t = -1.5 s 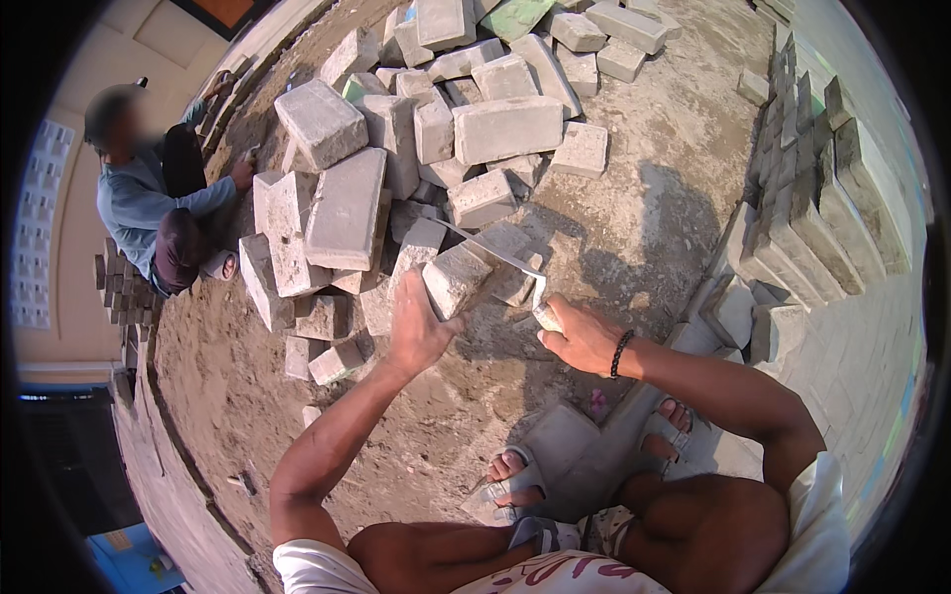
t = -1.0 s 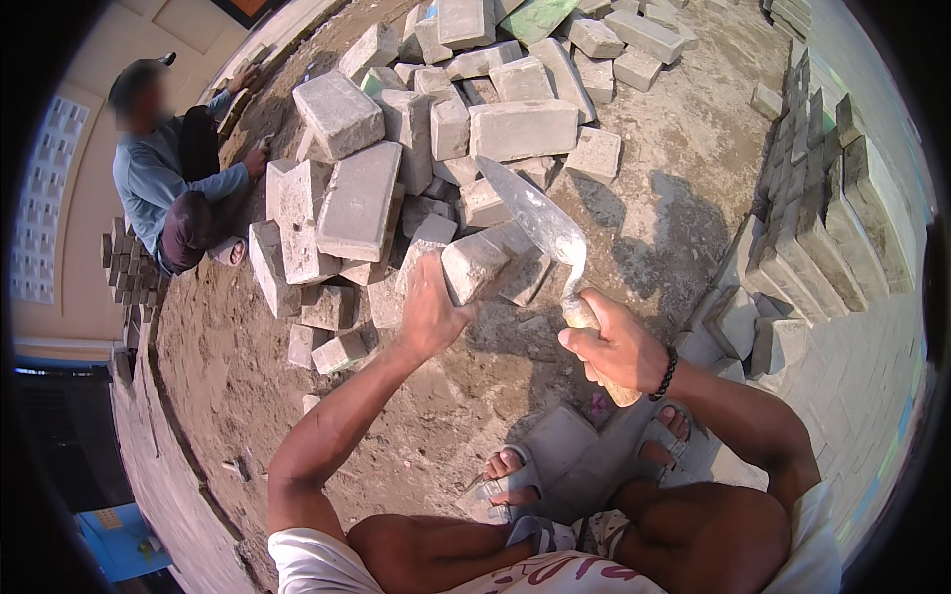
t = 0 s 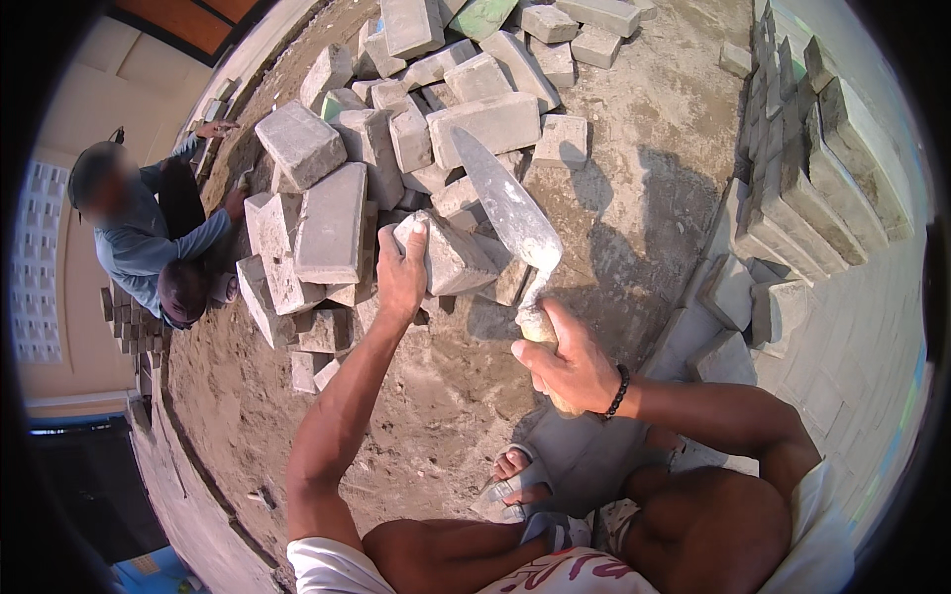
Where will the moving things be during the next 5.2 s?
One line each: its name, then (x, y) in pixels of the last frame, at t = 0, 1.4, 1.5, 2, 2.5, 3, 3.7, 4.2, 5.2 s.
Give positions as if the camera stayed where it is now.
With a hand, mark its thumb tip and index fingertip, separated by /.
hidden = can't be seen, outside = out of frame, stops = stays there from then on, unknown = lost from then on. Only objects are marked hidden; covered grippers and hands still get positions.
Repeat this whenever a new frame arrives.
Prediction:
metal trowel with wooden handle: (519, 223) (516, 258) (508, 240) (527, 256) (528, 279) (544, 243) (541, 245) (531, 218) (568, 214)
full grey paving brick: (447, 255) (443, 268) (443, 268) (449, 261) (457, 270) (450, 262) (465, 264) (489, 253) (490, 253)
left hand: (421, 225)/(404, 229) (406, 252)/(384, 228) (404, 249)/(395, 222) (453, 276)/(429, 215) (432, 276)/(451, 235) (441, 278)/(405, 227) (470, 290)/(431, 215) (478, 293)/(439, 250) (482, 292)/(444, 241)
right hand: (516, 345)/(521, 320) (518, 318)/(530, 318) (508, 321)/(518, 320) (530, 331)/(539, 327) (546, 338)/(552, 327) (552, 323)/(563, 319) (566, 312)/(575, 306) (574, 322)/(578, 285) (617, 269)/(611, 236)

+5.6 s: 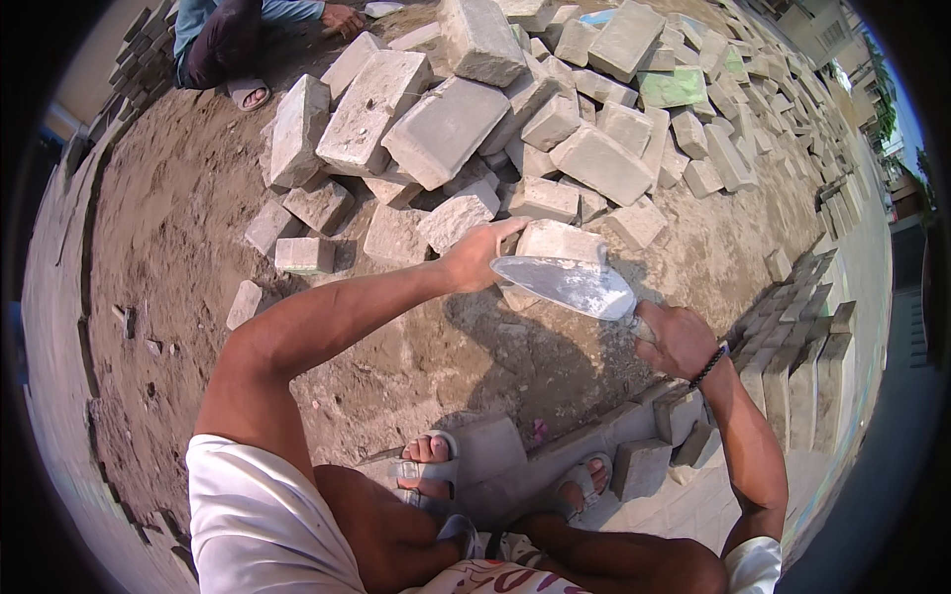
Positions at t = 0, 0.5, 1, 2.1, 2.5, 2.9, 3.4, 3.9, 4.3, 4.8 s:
metal trowel with wooden handle: (576, 287) (578, 278) (648, 257) (614, 300) (556, 287) (522, 293) (534, 273) (517, 282) (537, 274) (543, 286)
full grey paving brick: (560, 252) (562, 249) (560, 258) (480, 284) (488, 285) (485, 285) (480, 279) (483, 284) stops
left hand: (528, 275)/(531, 221) (535, 284)/(535, 223) (534, 280)/(532, 215) (419, 314)/(438, 254) (447, 321)/(451, 262) (457, 312)/(451, 268) (452, 313)/(441, 263) (456, 313)/(449, 266) stops
right hand: (643, 337)/(646, 308) (644, 342)/(649, 312) (655, 340)/(668, 318) (603, 375)/(604, 365) (544, 381)/(553, 364) (538, 381)/(543, 365) (534, 372)/(539, 353) (529, 362)/(534, 351) (528, 349)/(533, 346) (538, 352)/(547, 343)

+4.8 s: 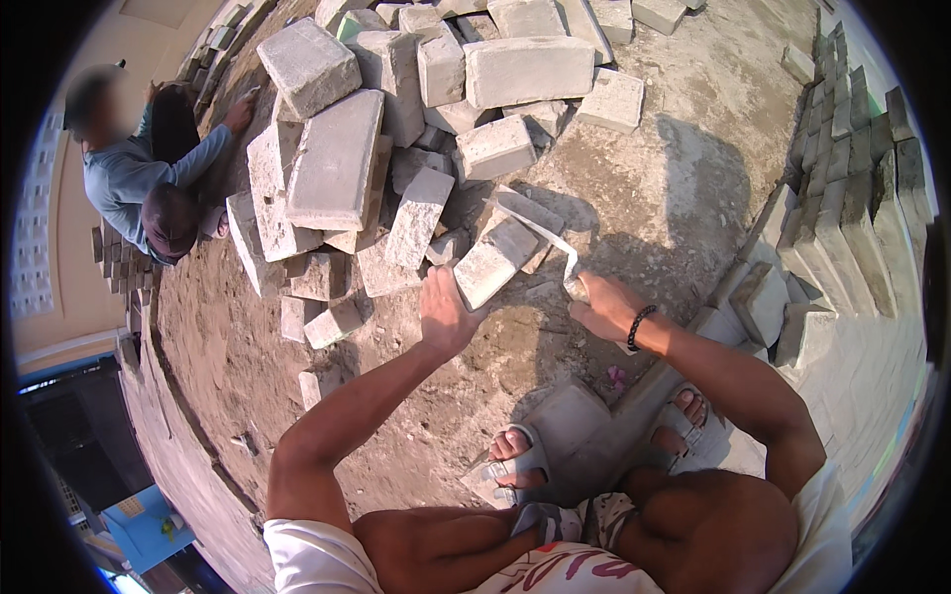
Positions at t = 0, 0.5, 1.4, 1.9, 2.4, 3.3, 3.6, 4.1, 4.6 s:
metal trowel with wooden handle: (541, 235) (531, 237) (588, 232) (575, 233) (534, 364) (854, 334) (848, 363) (848, 375) (880, 385)
full grey paving brick: (493, 261) (490, 263) (472, 289) (501, 345) (467, 288) (765, 349) (811, 366) (810, 368) (788, 366)
left hand: (482, 301)/(448, 264) (481, 304)/(445, 264) (470, 297)/(439, 259) (472, 327)/(475, 296) (400, 270)/(453, 268) (698, 316)/(692, 289) (749, 333)/(738, 320) (753, 362)/(725, 369) (753, 423)/(733, 418)
right hand: (568, 308)/(578, 290) (565, 331)/(573, 310) (597, 316)/(605, 300) (610, 319)/(620, 297) (602, 408)/(607, 377) (782, 389)/(792, 379) (785, 399)/(791, 396) (787, 408)/(791, 405) (824, 406)/(825, 400)

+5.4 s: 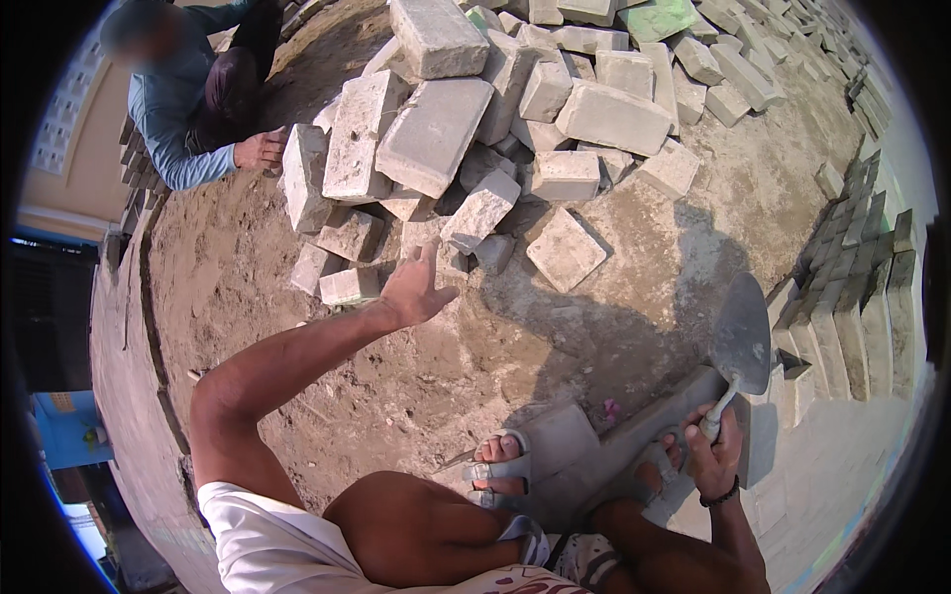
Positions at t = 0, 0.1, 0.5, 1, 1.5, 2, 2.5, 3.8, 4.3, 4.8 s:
metal trowel with wooden handle: (741, 345) (731, 343) (695, 358) (640, 338) (600, 336) (606, 338) (583, 300) (530, 301) (527, 325) (517, 309)
broken grey half paving brick: (481, 209) (481, 209) (494, 210) (534, 324) (517, 333) (528, 356) (528, 309) (513, 353) stops
left hand: (458, 293)/(432, 239) (466, 269)/(430, 213) (481, 248)/(460, 207) (517, 346)/(498, 301) (483, 304)/(484, 337) (514, 361)/(493, 333) (506, 311)/(482, 295) (486, 368)/(477, 362) (497, 365)/(486, 360) (494, 358)/(482, 356)
right hand: (692, 429)/(697, 420) (681, 431)/(688, 423) (661, 445)/(667, 438) (638, 426)/(649, 412) (611, 419)/(624, 403) (616, 420)/(624, 402) (604, 395)/(609, 370) (588, 372)/(595, 349) (578, 387)/(585, 366) (568, 384)/(578, 365)

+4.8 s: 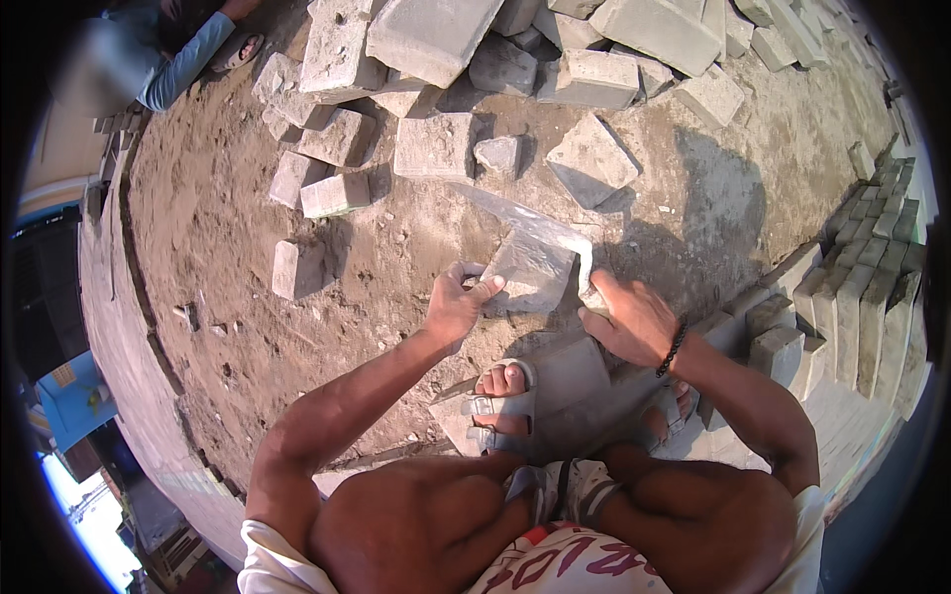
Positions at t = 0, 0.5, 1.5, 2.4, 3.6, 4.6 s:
metal trowel with wooden handle: (538, 224) (552, 246) (551, 237) (552, 215) (568, 235) (568, 249)

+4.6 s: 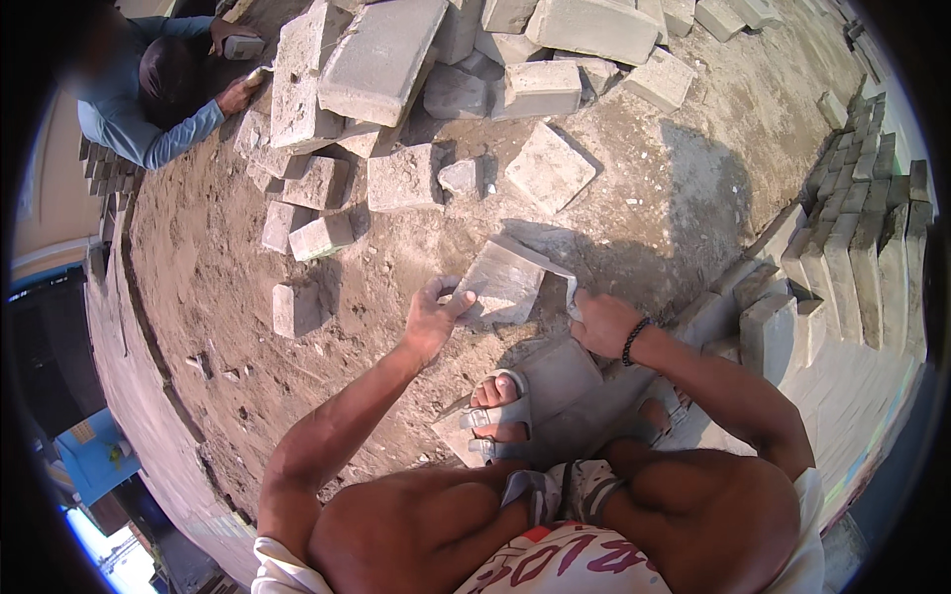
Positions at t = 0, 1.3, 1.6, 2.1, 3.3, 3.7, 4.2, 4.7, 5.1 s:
metal trowel with wooden handle: (535, 258) (579, 262) (555, 292) (562, 278) (566, 283) (555, 298) (510, 340) (537, 297) (595, 211)
broken grey half paving brick: (501, 284) (494, 295) (490, 304) (492, 286) (490, 334) (484, 343) (473, 297) (446, 306) (451, 306)
left hand: (472, 292)/(463, 285) (450, 314)/(450, 307) (482, 328)/(450, 293) (489, 320)/(461, 270) (455, 408)/(464, 302) (446, 422)/(454, 308) (435, 371)/(431, 298) (380, 299)/(454, 289) (391, 291)/(476, 293)
right hand: (575, 325)/(587, 309) (609, 329)/(620, 313) (600, 364)/(609, 344) (602, 352)/(608, 330) (603, 367)/(611, 343) (607, 368)/(614, 347) (611, 378)/(609, 349) (599, 374)/(603, 351) (616, 309)/(625, 288)

